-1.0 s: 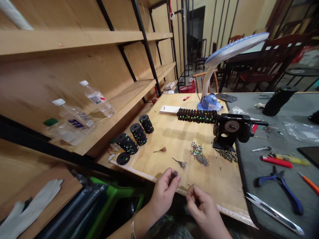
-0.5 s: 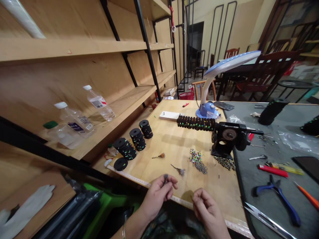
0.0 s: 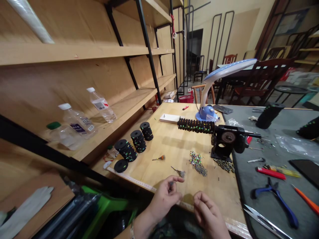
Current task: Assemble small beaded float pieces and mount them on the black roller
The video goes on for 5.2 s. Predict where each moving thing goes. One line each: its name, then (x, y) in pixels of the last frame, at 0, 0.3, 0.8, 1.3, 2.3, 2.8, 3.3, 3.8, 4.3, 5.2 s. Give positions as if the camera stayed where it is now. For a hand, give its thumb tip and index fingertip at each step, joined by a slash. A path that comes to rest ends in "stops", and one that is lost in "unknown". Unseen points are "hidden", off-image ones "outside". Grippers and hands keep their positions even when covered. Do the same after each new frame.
gray tufted wire threader with dark beads: (170, 189) (174, 186) (177, 189) hidden hidden hidden hidden hidden hidden hidden
tufted wire threader with orange beads: (161, 157) (161, 157) (161, 157) (162, 157) (182, 197) (182, 198) (177, 195) (175, 193) (175, 192) (174, 190)
left hand: (183, 194)/(183, 182) (189, 191)/(188, 191) (187, 189)/(188, 195) (161, 161)/(165, 157) (186, 200)/(182, 203) (188, 200)/(183, 205) (186, 198)/(180, 201) (183, 195)/(177, 199) (180, 194)/(179, 197) (180, 190)/(177, 195)
right hand: (195, 196)/(195, 205) (191, 198)/(194, 206) (187, 192)/(181, 181) (195, 187)/(194, 194) (188, 196)/(186, 204) (188, 196)/(186, 203) (187, 196)/(185, 204) (188, 196)/(187, 205) (181, 201)/(182, 214) (186, 195)/(185, 201)

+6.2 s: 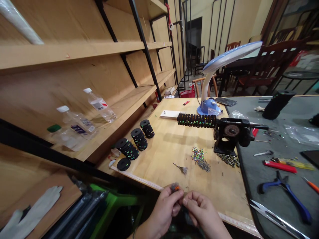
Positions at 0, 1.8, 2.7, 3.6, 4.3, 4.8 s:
gray tufted wire threader with dark beads: hidden hidden hidden hidden (157, 156) (178, 181)
tufted wire threader with orange beads: (176, 188) (177, 189) (176, 193) (173, 176) (173, 158) (173, 158)
left hand: (184, 189)/(180, 194) (187, 192)/(181, 195) (185, 197)/(184, 199) (178, 178)/(173, 183) (160, 158)/(160, 148) (193, 184)/(189, 188)
right hand: (183, 196)/(186, 207) (186, 190)/(187, 200) (190, 186)/(192, 196) (189, 195)/(194, 201) (199, 185)/(201, 194) (200, 190)/(201, 198)

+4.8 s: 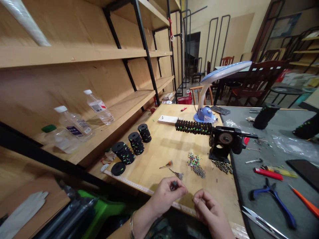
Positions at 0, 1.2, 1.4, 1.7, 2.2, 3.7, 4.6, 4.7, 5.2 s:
gray tufted wire threader with dark beads: (174, 186) (179, 195) (180, 197) (181, 197) (181, 199) (186, 203) (184, 199) stops
left hand: (189, 189)/(185, 194) (188, 197)/(181, 203) (191, 201)/(186, 208) (190, 197)/(183, 207) (182, 200)/(182, 208) (182, 206)/(186, 210) (187, 200)/(186, 208) stops
right hand: (196, 195)/(196, 204) (190, 196)/(190, 205) (189, 196)/(188, 203) (189, 198)/(191, 209) (184, 200)/(188, 212) (187, 196)/(186, 201) (189, 193)/(190, 198) (189, 193)/(190, 198) (191, 190)/(192, 196)

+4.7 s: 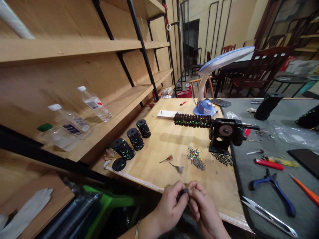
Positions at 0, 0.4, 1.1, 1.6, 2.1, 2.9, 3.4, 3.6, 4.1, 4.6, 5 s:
gray tufted wire threader with dark beads: (184, 191) (183, 191) (182, 189) (178, 177) (176, 173) (179, 183) (178, 183) (178, 183) (179, 184) stops
left hand: (187, 193)/(186, 200) (187, 194)/(185, 201) (189, 193)/(185, 196) (182, 182)/(181, 183) (178, 173)/(175, 180) (183, 186)/(178, 191) (184, 185)/(179, 190) (183, 185)/(178, 189) (180, 186)/(178, 190) stops
right hand: (189, 186)/(190, 190) (191, 182)/(192, 188) (191, 182)/(192, 189) (184, 190)/(187, 196) (191, 197)/(195, 202) (190, 188)/(190, 192) (184, 191)/(186, 197) (184, 191)/(183, 195) (181, 197)/(185, 201) (181, 195)/(185, 199) (181, 194)/(186, 199)

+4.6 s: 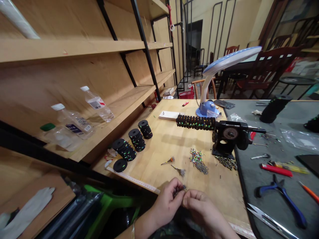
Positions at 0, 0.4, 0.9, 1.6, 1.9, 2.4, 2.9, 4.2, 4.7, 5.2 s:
gray tufted wire threader with dark beads: (182, 189) (183, 189) (183, 191) (183, 192) (184, 193) (184, 194) (183, 190) (166, 169) (176, 185) (181, 183)
left hand: (183, 191)/(182, 195) (182, 191)/(181, 195) (183, 194)/(182, 198) (185, 194)/(183, 199) (185, 195)/(184, 199) (187, 201)/(185, 199) (186, 193)/(184, 196) (172, 171)/(174, 174) (189, 188)/(189, 190) (195, 186)/(190, 191)
right hand: (183, 200)/(187, 204) (184, 199)/(188, 205) (186, 193)/(189, 198) (192, 187)/(194, 192) (191, 189)/(188, 190) (193, 186)/(193, 189) (196, 185)/(194, 191) (191, 193)/(195, 203) (195, 191)/(195, 201) (205, 185)/(200, 177)

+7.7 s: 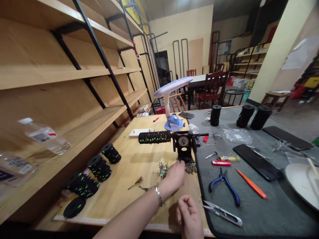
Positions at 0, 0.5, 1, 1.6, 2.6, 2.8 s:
gray tufted wire threader with dark beads: hidden (147, 201) (137, 206) (136, 206) (135, 206) (132, 206)
small dark metal swivel piece: (180, 161) (157, 208) (144, 208) (144, 206) (144, 208) (143, 209)
left hand: (180, 172)/(186, 169) (156, 203)/(155, 201) (146, 203)/(147, 207) (146, 202)/(146, 207) (146, 204)/(146, 207) (144, 205)/(145, 207)
right hand: (180, 199)/(178, 204) (162, 208)/(161, 219) (143, 212)/(146, 225) (140, 213)/(145, 225) (143, 210)/(145, 222) (143, 209)/(146, 220)

